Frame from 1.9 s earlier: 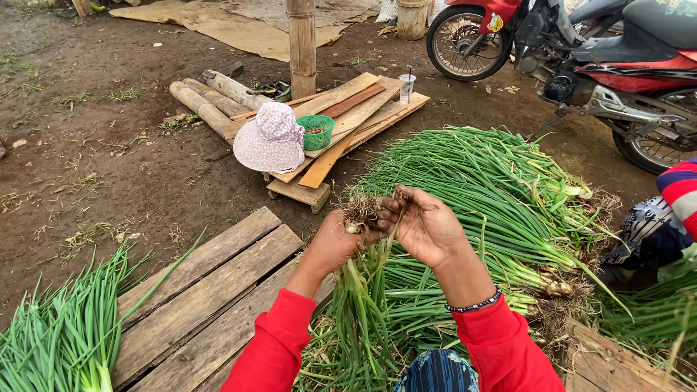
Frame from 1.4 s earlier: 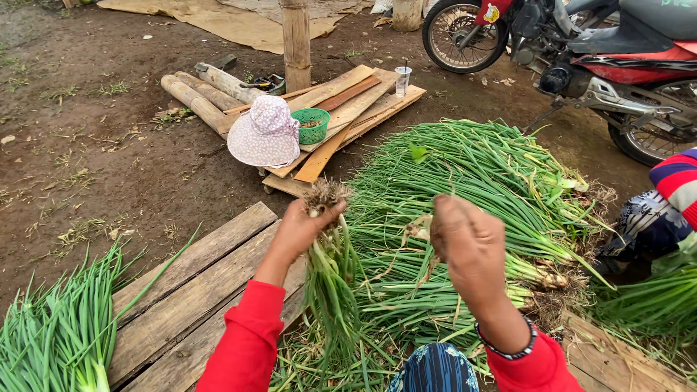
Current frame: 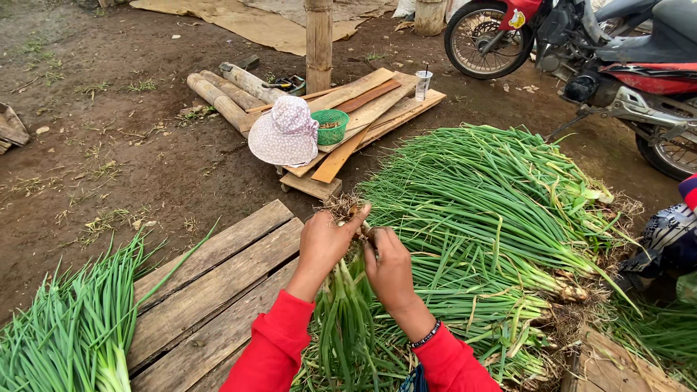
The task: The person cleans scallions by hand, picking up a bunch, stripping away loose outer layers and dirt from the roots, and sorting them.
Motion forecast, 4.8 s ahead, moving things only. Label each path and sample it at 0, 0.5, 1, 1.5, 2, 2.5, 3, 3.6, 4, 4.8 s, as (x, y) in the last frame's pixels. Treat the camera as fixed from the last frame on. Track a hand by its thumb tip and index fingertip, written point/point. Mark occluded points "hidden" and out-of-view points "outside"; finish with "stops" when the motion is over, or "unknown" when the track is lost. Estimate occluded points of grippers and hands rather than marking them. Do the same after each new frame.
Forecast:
bunch of scallions with roots: (344, 289) (356, 289) (344, 277) (342, 274) (345, 276) (341, 271) (314, 256) (335, 279) (348, 283) (367, 297)
left hand: (369, 207)/(338, 239) (365, 206)/(343, 226) (368, 188)/(332, 204) (342, 185)/(343, 183) (350, 191)/(354, 191) (359, 196)/(356, 201) (307, 165)/(306, 170) (365, 210)/(335, 188) (352, 219)/(347, 193) (366, 231)/(353, 198)
right hand: (367, 242)/(368, 240) (381, 233)/(379, 220) (405, 263)/(390, 248) (366, 278)/(358, 259) (370, 276)/(361, 264) (370, 277)/(373, 272) (399, 344)/(401, 330) (344, 275)/(346, 266) (361, 241)/(357, 243) (360, 240)/(366, 246)

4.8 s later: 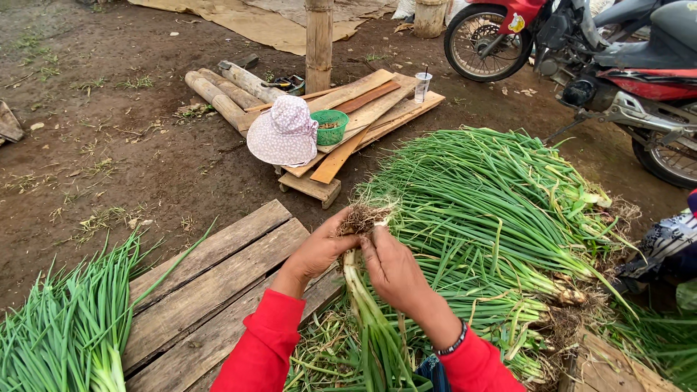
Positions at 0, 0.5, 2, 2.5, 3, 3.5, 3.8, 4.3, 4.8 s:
bunch of scallions with roots: (368, 303) (341, 295) (361, 287) (362, 285) (357, 288) (359, 292) (357, 276) (356, 282) (338, 267)
left hand: (368, 235)/(355, 201) (347, 218)/(334, 190) (392, 223)/(359, 227) (392, 215)/(350, 204) (355, 214)/(333, 202) (370, 208)/(351, 188) (335, 204)/(307, 198) (354, 194)/(320, 185) (338, 179)/(313, 167)
right hand: (362, 245)/(369, 251) (401, 226)/(415, 236) (411, 240)/(427, 236) (394, 229)/(387, 225) (400, 226)/(391, 255) (370, 256)/(370, 270) (335, 389)/(361, 388) (363, 235)/(363, 233) (350, 269)/(338, 259)

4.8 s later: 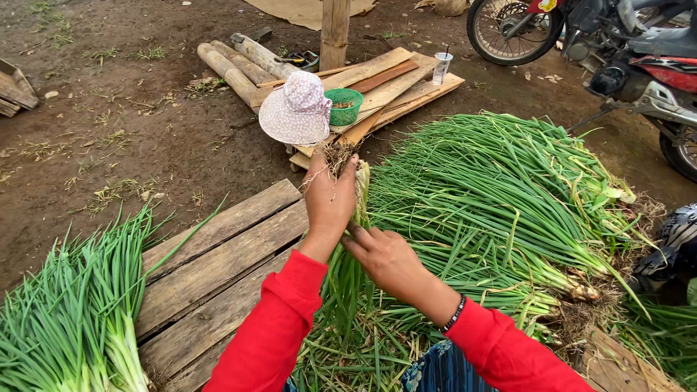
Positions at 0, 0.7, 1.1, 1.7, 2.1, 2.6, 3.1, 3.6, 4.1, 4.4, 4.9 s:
bunch of scallions with roots: (348, 250) (361, 231) (360, 225) (358, 246) (360, 257) (370, 264) (370, 264) (369, 272) (362, 271) (374, 264) (361, 247)
left hand: (352, 159)/(326, 146) (352, 151)/(321, 144) (351, 132)/(331, 113) (352, 166)/(334, 177) (365, 177)/(353, 199) (372, 185)/(370, 209) (373, 177)/(347, 172) (422, 223)/(363, 186) (392, 225)/(372, 177) (401, 222)/(382, 185) (411, 205)/(405, 156)
right hand: (361, 252)/(349, 242) (352, 362)/(347, 352) (385, 258)/(378, 245) (410, 226)/(407, 223) (385, 220)/(386, 220) (404, 211)/(402, 211) (393, 228)/(393, 194) (398, 213)/(394, 216) (396, 214)/(391, 214) (409, 197)/(409, 197) (437, 184)/(438, 184)

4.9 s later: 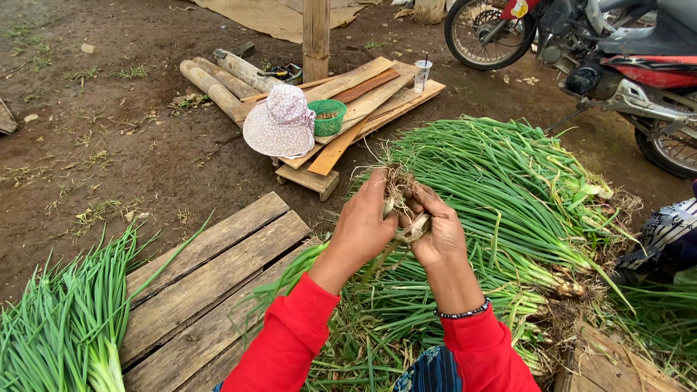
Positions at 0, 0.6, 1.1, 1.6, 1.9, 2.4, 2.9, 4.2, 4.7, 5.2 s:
bunch of scallions with roots: (343, 256) (320, 235) (311, 232) (320, 241) (315, 248) (324, 253) (328, 259) (347, 276) (359, 219) (347, 216)
left hand: (390, 212)/(381, 165) (334, 163)/(296, 140) (304, 147)/(283, 144) (320, 141)/(292, 154) (326, 167)/(318, 151) (319, 172)/(317, 161) (330, 167)/(320, 172) (371, 175)/(384, 198) (388, 114)/(367, 123) (367, 202)/(357, 183)
right hand: (415, 190)/(416, 190) (411, 264)/(412, 254) (400, 282)/(395, 280) (357, 240)/(356, 238) (338, 275)/(344, 277) (339, 353)/(347, 313) (358, 253)/(352, 242) (364, 242)/(353, 244) (348, 204)/(370, 161) (330, 181)/(346, 133)

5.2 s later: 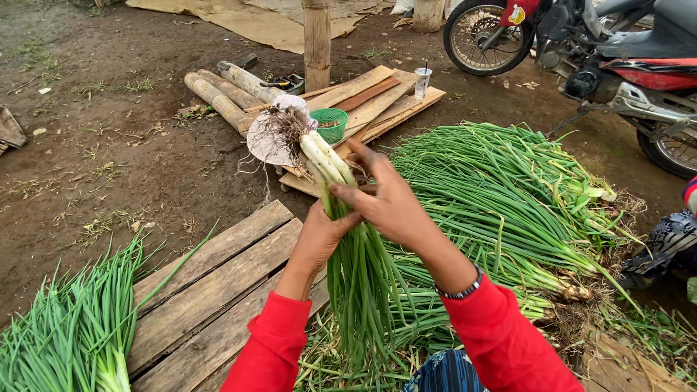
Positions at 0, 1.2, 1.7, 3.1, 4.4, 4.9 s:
bunch of scallions with roots: (348, 223) (308, 190) (283, 199) (328, 221) (337, 240) (325, 215)
left hand: (368, 209)/(358, 190) (313, 135)/(291, 127) (264, 163)/(264, 151) (330, 217)/(328, 190) (352, 197)/(338, 180) (317, 158)/(321, 156)
right hand: (331, 189)/(347, 142) (327, 253)/(349, 180) (394, 294)/(380, 280) (373, 260)/(375, 240) (357, 276)/(358, 273) (347, 275)/(347, 275)

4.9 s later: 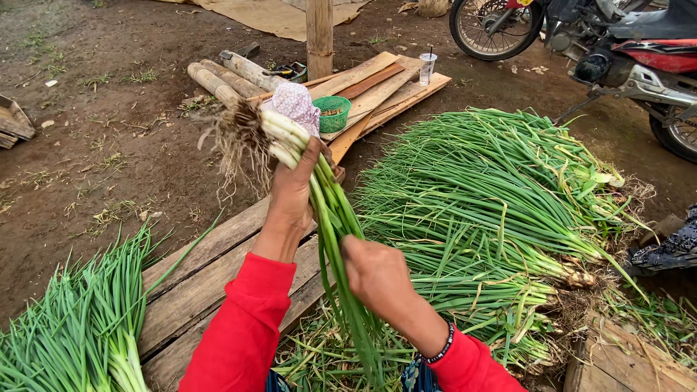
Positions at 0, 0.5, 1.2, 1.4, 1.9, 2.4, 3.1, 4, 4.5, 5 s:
bunch of scallions with roots: (327, 201) (325, 174) (281, 151) (264, 154) (244, 168) (263, 176) (255, 160) (249, 145) (249, 126) (238, 125)
left hand: (317, 144)/(322, 142) (349, 104)/(304, 113) (301, 150)/(290, 132) (275, 141)/(267, 134) (246, 155)/(241, 146) (258, 157)/(255, 146) (242, 138)/(250, 128) (252, 132)/(233, 120) (248, 100)/(221, 96) (231, 93)/(202, 90)
right hand: (350, 260)/(350, 261) (323, 197)/(350, 133) (302, 131)/(304, 104) (376, 245)/(370, 244) (419, 239)/(414, 232) (364, 250)/(358, 248) (463, 251)/(458, 253) (430, 232)/(425, 230) (364, 285)/(367, 271) (434, 260)/(435, 258)

